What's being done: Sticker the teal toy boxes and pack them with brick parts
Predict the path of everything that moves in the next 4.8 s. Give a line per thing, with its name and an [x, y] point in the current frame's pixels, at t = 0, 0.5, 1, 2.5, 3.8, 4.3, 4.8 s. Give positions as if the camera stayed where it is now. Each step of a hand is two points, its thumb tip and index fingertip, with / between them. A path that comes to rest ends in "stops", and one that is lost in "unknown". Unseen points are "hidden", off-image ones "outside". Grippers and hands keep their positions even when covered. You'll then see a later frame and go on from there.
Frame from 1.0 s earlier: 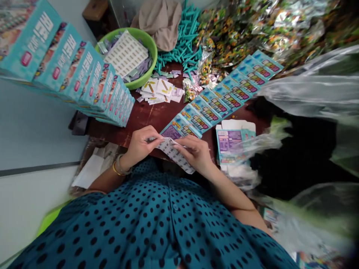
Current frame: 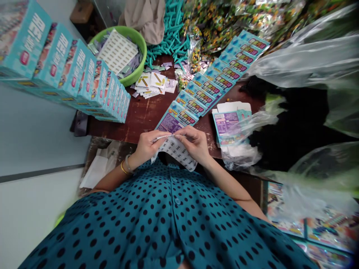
white sticker sheet with gold labels: [174, 149] [171, 147] [170, 144] [179, 127] [151, 40] stops
row of teal toy boxes: [212, 85] [212, 85] [212, 85] [212, 85] [211, 80] [221, 68] [220, 70]
left hand: [168, 137]/[172, 133] [167, 131]/[171, 133] [169, 130]/[170, 129] [164, 106]/[159, 114] [186, 121]/[183, 126] [195, 114]/[192, 117] [189, 113]/[188, 115]
right hand: [175, 135]/[173, 136] [175, 133]/[172, 131] [173, 130]/[172, 113] [210, 70]/[223, 42] unknown

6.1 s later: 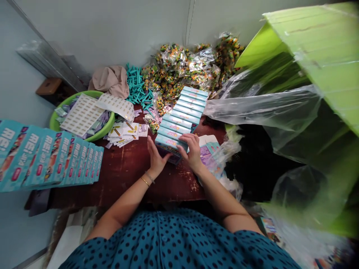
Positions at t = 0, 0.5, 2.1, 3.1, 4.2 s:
row of teal toy boxes: [182, 121] [184, 119] [187, 121] [190, 116] [187, 118]
left hand: [172, 154]/[152, 139] [176, 153]/[156, 139] [149, 127]/[159, 120] [182, 151]/[162, 140] [173, 147]/[170, 147]

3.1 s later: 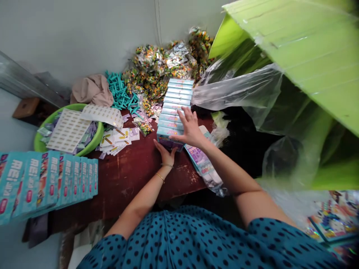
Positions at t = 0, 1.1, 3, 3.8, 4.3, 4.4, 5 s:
row of teal toy boxes: [176, 112] [174, 115] [152, 140] [167, 126] stops
left hand: [175, 147]/[155, 140] [166, 145]/[164, 145] [136, 178]/[113, 164] [125, 151]/[111, 146] [124, 141]/[115, 133] [117, 141]/[108, 135] [104, 126]/[85, 125]
right hand: [170, 138]/[178, 109] [178, 79]/[182, 82] [178, 118]/[172, 118] [206, 125]/[207, 117] [210, 104]/[209, 102] [207, 103]/[207, 100] [179, 108]/[180, 101]

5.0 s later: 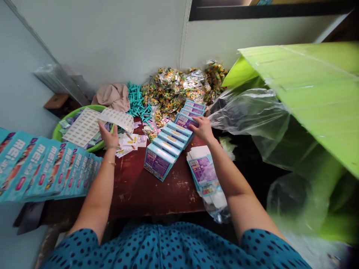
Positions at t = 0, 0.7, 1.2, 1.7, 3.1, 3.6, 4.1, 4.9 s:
white sticker sheet with gold labels: [117, 119] [117, 119] [117, 119] [117, 119] [117, 119] [117, 119] [123, 133] [151, 219]
left hand: [119, 129]/[103, 125] [186, 136]/[185, 126] [181, 136]/[179, 131] [180, 139]/[179, 135] [157, 116]/[153, 108] [152, 163]/[146, 150] [109, 138]/[111, 141] [113, 227]/[116, 216]
right hand: [189, 126]/[191, 120] [192, 133]/[192, 127] [181, 141]/[181, 136] [193, 135]/[194, 133] [201, 137]/[201, 132] [191, 136]/[190, 129] unknown

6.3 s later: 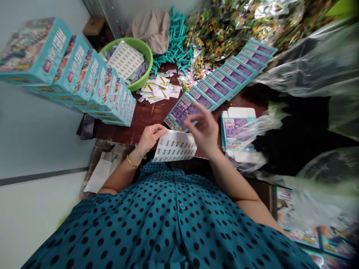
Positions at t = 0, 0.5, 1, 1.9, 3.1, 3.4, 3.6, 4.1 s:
white sticker sheet with gold labels: [174, 147] [184, 148] [184, 143] [181, 145] [185, 142] [185, 142] [184, 142] [181, 147]
left hand: [168, 131]/[167, 134] [178, 133]/[176, 135] [173, 129]/[174, 130] [177, 131]/[177, 134] [176, 127]/[173, 129] [174, 127]/[172, 130] [173, 126]/[171, 130] [166, 128]/[160, 119]
right hand: [185, 123]/[189, 105] [204, 94]/[208, 86] [194, 107]/[198, 99] [181, 133]/[179, 132] [206, 110]/[205, 110] [215, 83]/[213, 84] [219, 80]/[224, 70] [204, 139]/[213, 126]

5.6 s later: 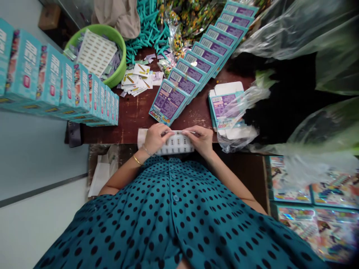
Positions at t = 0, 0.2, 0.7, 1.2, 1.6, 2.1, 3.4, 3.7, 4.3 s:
white sticker sheet with gold labels: [169, 142] [166, 147] [167, 144] [167, 145] [168, 144] [164, 144] [166, 133] [170, 130] [174, 122]
left hand: [173, 133]/[169, 133] [171, 134]/[168, 137] [170, 131]/[165, 133] [174, 132]/[168, 134] [174, 131]/[170, 133] [166, 131]/[167, 133] [166, 122]/[166, 126] [169, 118]/[170, 122] [163, 117]/[159, 119]
right hand: [189, 128]/[189, 129] [222, 114]/[219, 118] [192, 137]/[186, 135] [185, 135]/[184, 115] [178, 131]/[190, 94] [200, 73]/[215, 30] [216, 32]/[218, 33] [180, 98]/[173, 89] [190, 117]/[184, 116]

